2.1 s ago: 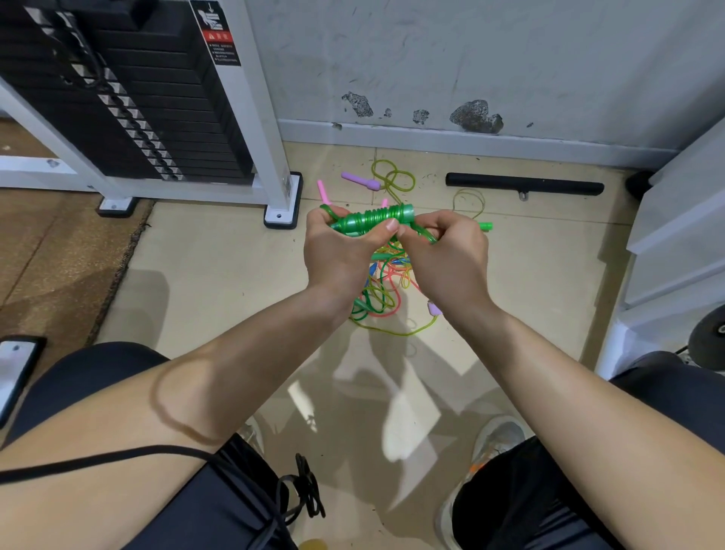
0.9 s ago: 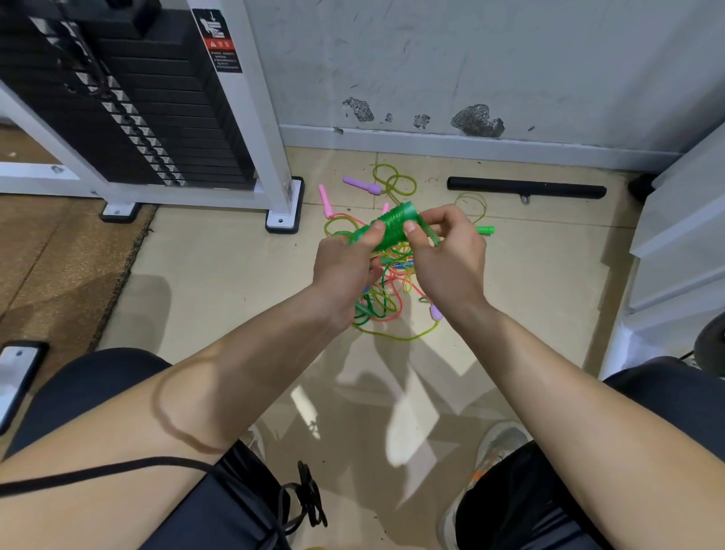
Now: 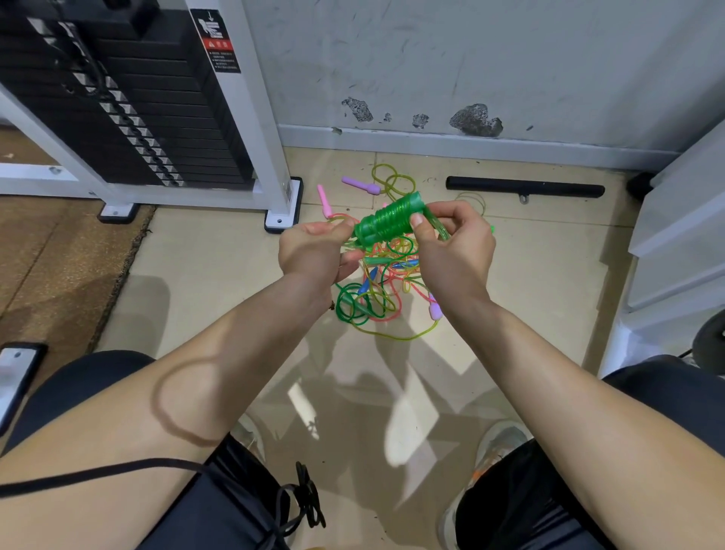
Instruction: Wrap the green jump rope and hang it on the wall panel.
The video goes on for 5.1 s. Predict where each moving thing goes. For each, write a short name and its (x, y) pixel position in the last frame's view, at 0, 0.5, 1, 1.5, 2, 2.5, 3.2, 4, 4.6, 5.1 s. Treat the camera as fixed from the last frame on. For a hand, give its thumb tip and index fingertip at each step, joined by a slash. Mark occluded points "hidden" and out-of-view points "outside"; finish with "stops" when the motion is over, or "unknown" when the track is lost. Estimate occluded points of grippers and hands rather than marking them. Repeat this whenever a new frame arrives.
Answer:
green jump rope: (389, 221) (380, 228) (379, 248) (384, 237) (386, 225) (390, 229) (376, 243) (367, 252) (339, 227) (358, 228)
left hand: (352, 221)/(334, 229) (394, 230)/(394, 217) (389, 231)/(394, 217) (393, 246)/(392, 222) (394, 231)/(391, 208) (396, 217)/(390, 200) (382, 213)/(373, 209) (364, 219)/(371, 227) (326, 194)/(335, 200) (345, 186)/(362, 198)
right hand: (417, 214)/(425, 209) (396, 234)/(396, 223) (392, 239)/(396, 225) (396, 244)/(397, 233) (403, 228)/(398, 226) (412, 215)/(410, 217) (386, 225)/(386, 233) (393, 234)/(393, 238) (436, 221)/(429, 240) (413, 211)/(422, 236)

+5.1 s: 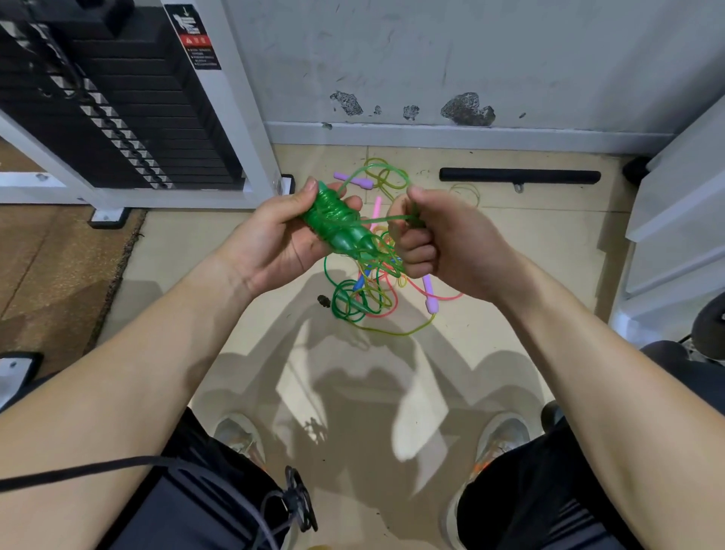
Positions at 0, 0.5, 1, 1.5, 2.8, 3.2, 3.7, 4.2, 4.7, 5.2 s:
left hand: (325, 182)/(346, 193) (324, 188)/(348, 194) (321, 186)/(349, 194) (318, 183)/(343, 192) (308, 184)/(326, 194) (303, 186)/(327, 190) (310, 190)/(329, 198) (313, 194)/(330, 204) stops
right hand: (395, 205)/(406, 230) (418, 183)/(417, 236) (382, 243)/(394, 253) (382, 250)/(395, 242) (385, 245)/(388, 239) (366, 245)/(385, 236) (373, 256)/(386, 242) (379, 244)/(384, 240) (381, 250)/(392, 235) (386, 253)/(387, 232)

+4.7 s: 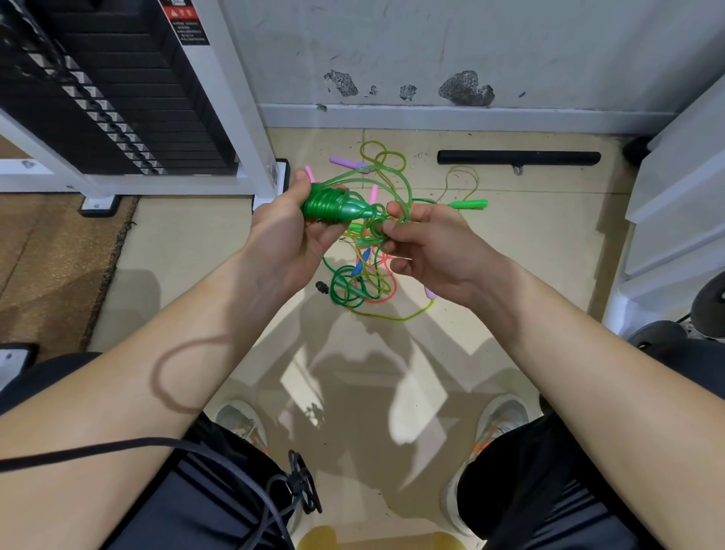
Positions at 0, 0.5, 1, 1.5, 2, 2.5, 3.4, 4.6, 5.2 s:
green jump rope: (338, 205) (336, 204) (333, 206) (335, 210) (309, 210) (308, 222) (393, 257) (409, 95) outside
left hand: (310, 174)/(329, 190) (306, 170)/(324, 188) (303, 174)/(325, 190) (306, 177)/(326, 193) (282, 179)/(292, 191) (284, 193)/(287, 207) (355, 240)/(368, 235) outside outside
right hand: (380, 231)/(391, 215) (386, 233)/(387, 212) (393, 224)/(392, 213) (377, 233)/(388, 220) (395, 217)/(397, 221) (421, 187)/(419, 201) (353, 147)/(369, 174) outside outside

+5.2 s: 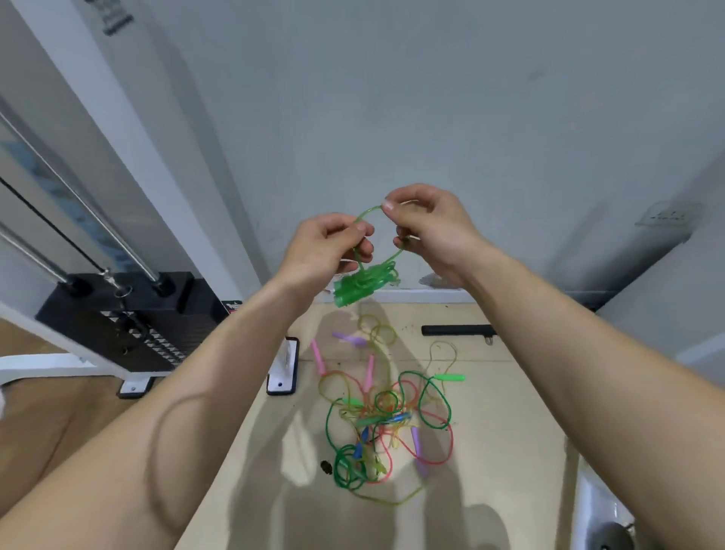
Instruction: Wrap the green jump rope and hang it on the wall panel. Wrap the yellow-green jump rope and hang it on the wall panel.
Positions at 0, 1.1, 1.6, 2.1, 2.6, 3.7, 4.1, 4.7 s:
green jump rope: (364, 282) hidden hidden outside outside hidden hidden hidden

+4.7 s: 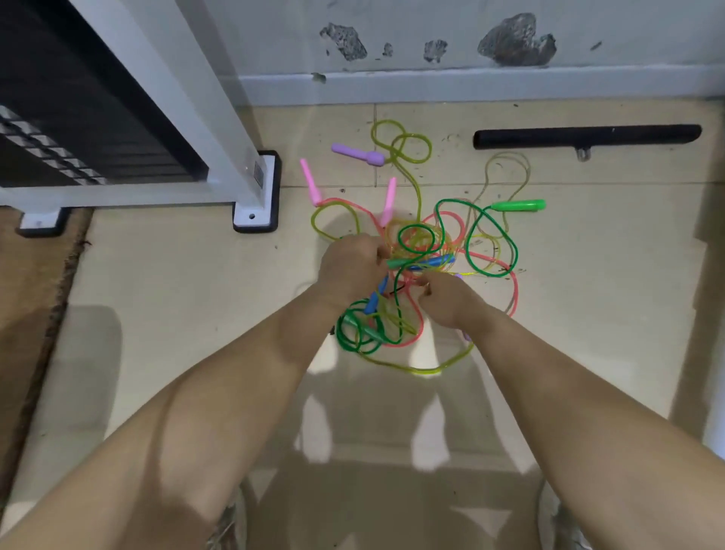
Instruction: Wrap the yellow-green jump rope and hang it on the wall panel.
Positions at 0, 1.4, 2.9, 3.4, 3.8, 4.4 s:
yellow-green jump rope with green handles: (399, 264) outside (342, 182) (621, 219) (75, 86) (520, 138)
left hand: (379, 261)/(384, 254) outside (357, 217)/(378, 240) (555, 264)/(569, 325) (152, 115)/(147, 184) (547, 180)/(524, 288)
right hand: (426, 292)/(416, 287) (546, 238)/(619, 288) (482, 301)/(499, 427) (628, 144)/(671, 442) (633, 324)/(681, 377) (490, 329)/(502, 358)

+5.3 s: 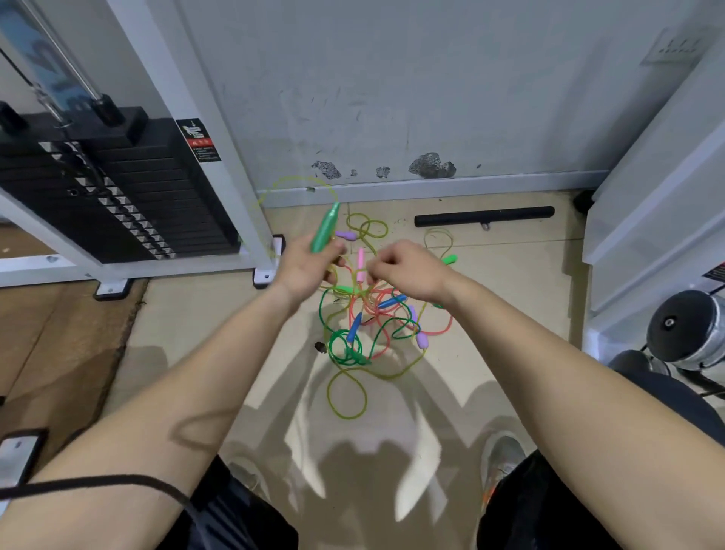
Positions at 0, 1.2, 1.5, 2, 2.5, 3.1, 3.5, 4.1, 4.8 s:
yellow-green jump rope with green handles: (325, 229) (337, 267) (381, 287) (338, 310) (356, 294) (365, 274) (364, 283) (363, 328) (356, 347)
left hand: (339, 241)/(341, 245) (347, 279)/(350, 299) (396, 289)/(414, 312) (361, 292)/(360, 310) (373, 276)/(387, 283) (365, 266)/(375, 281) (379, 288)/(382, 299) (371, 332)/(386, 337) (388, 309)/(385, 329)
right hand: (370, 265)/(374, 287) (413, 241)/(402, 240) (408, 197)/(400, 195) (481, 232)/(472, 229) (362, 306)/(368, 323) (374, 293)/(369, 288) (387, 291)/(391, 282) (372, 278)/(397, 299) (399, 291)/(401, 292)

